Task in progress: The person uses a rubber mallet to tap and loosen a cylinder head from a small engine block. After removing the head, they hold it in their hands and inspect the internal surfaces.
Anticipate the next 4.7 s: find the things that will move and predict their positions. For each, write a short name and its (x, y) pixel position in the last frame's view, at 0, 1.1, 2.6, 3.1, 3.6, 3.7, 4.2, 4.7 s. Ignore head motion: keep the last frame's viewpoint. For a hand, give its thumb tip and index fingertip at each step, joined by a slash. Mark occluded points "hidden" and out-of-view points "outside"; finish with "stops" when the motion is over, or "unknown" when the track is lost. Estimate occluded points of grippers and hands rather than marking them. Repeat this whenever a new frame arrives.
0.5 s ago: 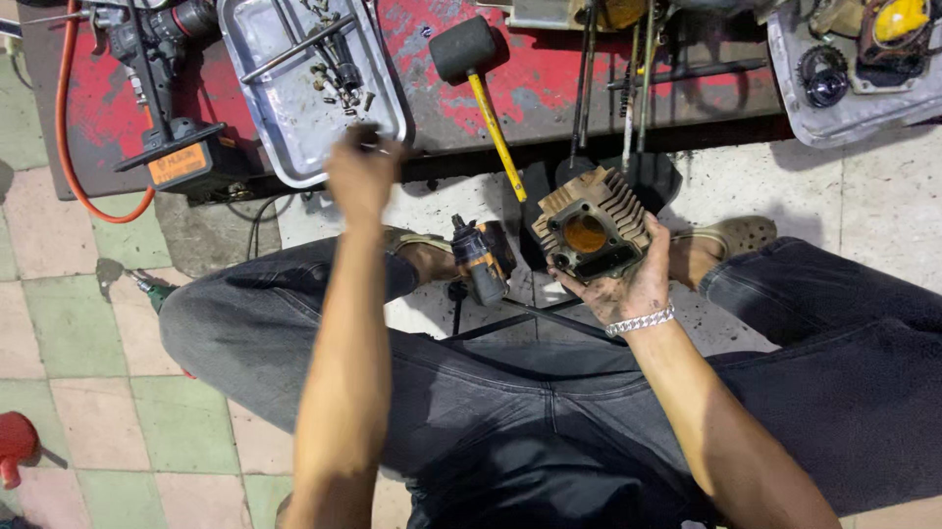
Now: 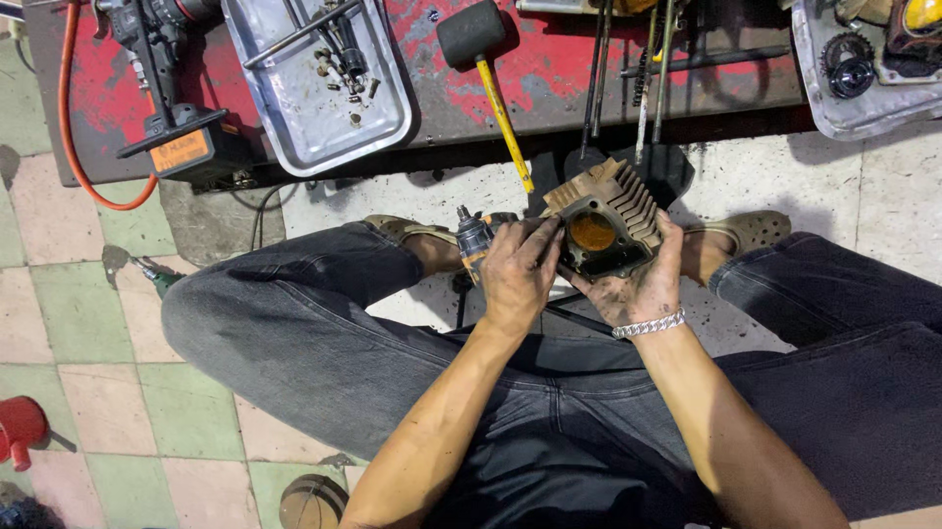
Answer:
finned metal engine cylinder: (603, 220) (601, 224) (586, 277) (580, 284) (580, 289) (579, 291) (576, 284) (586, 283)
left hand: (558, 237)/(552, 218) (560, 242)/(545, 224) (537, 300)/(558, 284) (530, 314)/(548, 297) (531, 316)/(551, 301) (531, 318)/(551, 302) (514, 266)/(509, 231) (538, 316)/(546, 248)
right hand: (666, 211)/(601, 199) (650, 229)/(605, 218) (565, 321)/(607, 230) (563, 329)/(594, 237) (562, 339)/(586, 241) (561, 340)/(583, 242) (568, 330)/(598, 237) (567, 339)/(624, 246)

